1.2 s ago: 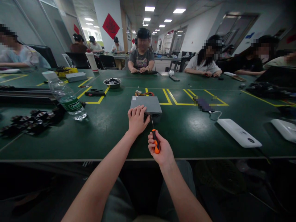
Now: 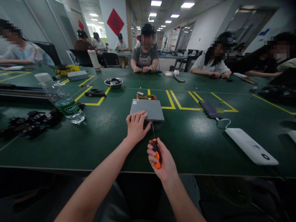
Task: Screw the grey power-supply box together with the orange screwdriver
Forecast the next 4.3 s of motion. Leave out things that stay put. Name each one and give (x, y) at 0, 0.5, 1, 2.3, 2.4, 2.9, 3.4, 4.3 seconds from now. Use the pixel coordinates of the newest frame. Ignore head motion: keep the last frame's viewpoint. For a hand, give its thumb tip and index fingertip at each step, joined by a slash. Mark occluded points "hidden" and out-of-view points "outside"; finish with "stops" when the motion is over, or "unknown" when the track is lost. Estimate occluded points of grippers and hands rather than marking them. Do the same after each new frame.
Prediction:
orange and black screwdriver: (155, 146) (157, 146) (156, 146) (166, 149) (169, 148) (166, 147) (169, 147) (165, 146)
right hand: (156, 140)/(152, 141) (156, 141)/(153, 141) (156, 141)/(153, 141) (166, 144)/(162, 147) (168, 144)/(166, 147) (166, 143)/(164, 145) (167, 147)/(168, 139) (164, 141)/(161, 140)

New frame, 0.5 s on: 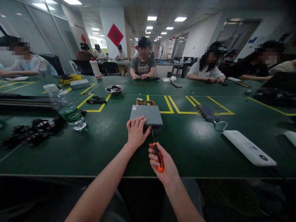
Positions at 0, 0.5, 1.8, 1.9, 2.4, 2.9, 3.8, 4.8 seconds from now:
orange and black screwdriver: (156, 150) (156, 150) (165, 152) (168, 152) (166, 151) (168, 150) (164, 150) (164, 147)
right hand: (156, 145)/(153, 145) (156, 145)/(152, 145) (165, 147)/(162, 150) (167, 147)/(165, 150) (166, 146)/(163, 149) (166, 151)/(167, 143) (163, 144)/(161, 144) (164, 143)/(160, 143)

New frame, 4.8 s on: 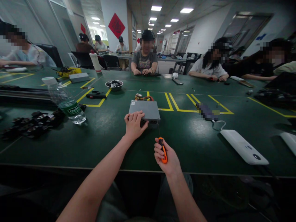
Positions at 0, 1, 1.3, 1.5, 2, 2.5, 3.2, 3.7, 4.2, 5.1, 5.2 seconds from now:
grey power-supply box: (144, 113) (144, 113) (144, 113) (145, 113) (145, 113) (144, 113) (144, 113) (144, 113) (144, 113) (142, 118) (142, 118)
orange and black screwdriver: (161, 144) (160, 142) (154, 145) (153, 143) (154, 142) (154, 142) (151, 143) (152, 142) (152, 143) (146, 152) (146, 151)
right hand: (162, 140)/(158, 139) (161, 140)/(158, 140) (154, 141)/(150, 143) (153, 138)/(149, 141) (153, 138)/(151, 139) (153, 140)/(151, 139) (152, 139)/(148, 138) (152, 138)/(148, 138) (150, 138)/(150, 139) (144, 144)/(149, 145) (144, 143)/(148, 144)

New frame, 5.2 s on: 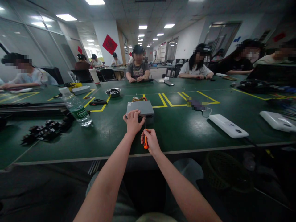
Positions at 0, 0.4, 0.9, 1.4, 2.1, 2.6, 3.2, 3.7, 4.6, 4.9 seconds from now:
orange and black screwdriver: (146, 136) (147, 134) (147, 135) (157, 134) (157, 132) (157, 132) (156, 132) (155, 131) (159, 128) (153, 130)
right hand: (143, 129)/(147, 131) (144, 130)/(149, 129) (145, 129)/(147, 131) (154, 129)/(157, 130) (153, 129)/(157, 129) (156, 127)/(156, 129) (154, 129)/(154, 129) (152, 135)/(155, 128) (160, 132)/(159, 130) (152, 137)/(151, 131)

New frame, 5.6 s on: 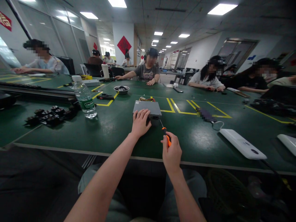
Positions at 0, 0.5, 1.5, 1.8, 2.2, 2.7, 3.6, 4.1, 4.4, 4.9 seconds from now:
orange and black screwdriver: (166, 133) (164, 132) (162, 134) (166, 132) (162, 132) (159, 133) (156, 135) (154, 136) (154, 135) (154, 132)
left hand: (150, 121)/(151, 112) (149, 120)/(151, 112) (148, 120)/(151, 112) (149, 120)/(151, 112) (148, 120)/(151, 112) (148, 120)/(151, 112) (154, 123)/(157, 126) (156, 122)/(154, 128) (155, 122)/(154, 128) (156, 124)/(156, 130)
right hand: (166, 138)/(165, 132) (163, 135)/(164, 131) (160, 139)/(158, 133) (166, 135)/(164, 132) (162, 138)/(159, 134) (159, 137)/(156, 133) (153, 138)/(153, 137) (150, 142)/(153, 133) (151, 141)/(156, 135) (151, 135)/(158, 134)

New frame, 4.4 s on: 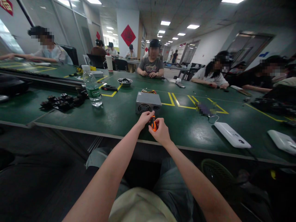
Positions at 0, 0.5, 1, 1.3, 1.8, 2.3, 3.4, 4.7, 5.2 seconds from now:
orange and black screwdriver: (154, 123) (154, 120) (155, 122) (156, 121) (154, 120) (151, 121) (152, 121) (161, 122) (161, 122)
left hand: (155, 112)/(154, 117) (156, 114)/(156, 119) (155, 114)/(157, 119) (152, 111)/(154, 111) (149, 108)/(152, 101) (149, 109)/(152, 102) unknown
right hand: (150, 127)/(155, 122) (151, 123)/(157, 122) (153, 116)/(154, 121) (156, 118)/(155, 119) (154, 117)/(152, 117) (151, 117)/(149, 117) (153, 117)/(150, 117) (161, 119)/(159, 119) (160, 119)/(159, 120)

